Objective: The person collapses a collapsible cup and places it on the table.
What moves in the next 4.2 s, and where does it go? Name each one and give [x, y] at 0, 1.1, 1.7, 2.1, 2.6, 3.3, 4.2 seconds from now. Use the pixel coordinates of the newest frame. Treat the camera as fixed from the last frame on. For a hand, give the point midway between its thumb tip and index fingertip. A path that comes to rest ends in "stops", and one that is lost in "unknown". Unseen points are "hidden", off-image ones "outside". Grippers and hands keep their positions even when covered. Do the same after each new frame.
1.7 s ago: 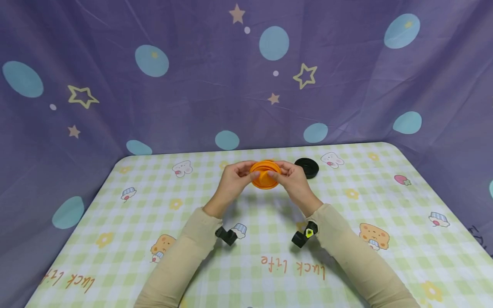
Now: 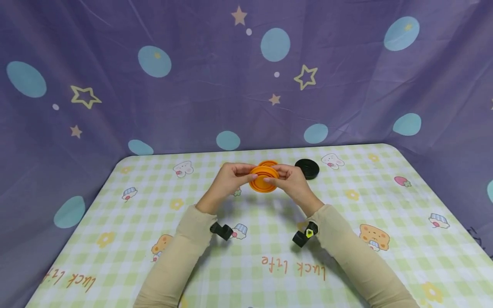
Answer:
orange collapsible cup: [263, 179] [264, 172] [263, 169] [264, 169] [263, 170] [250, 167] [238, 166]
left hand: [253, 172] [253, 170] [250, 165] [249, 163] [253, 170] [241, 166] [229, 164]
right hand: [259, 175] [262, 167] [261, 163] [262, 164] [261, 167] [264, 168] [316, 167]

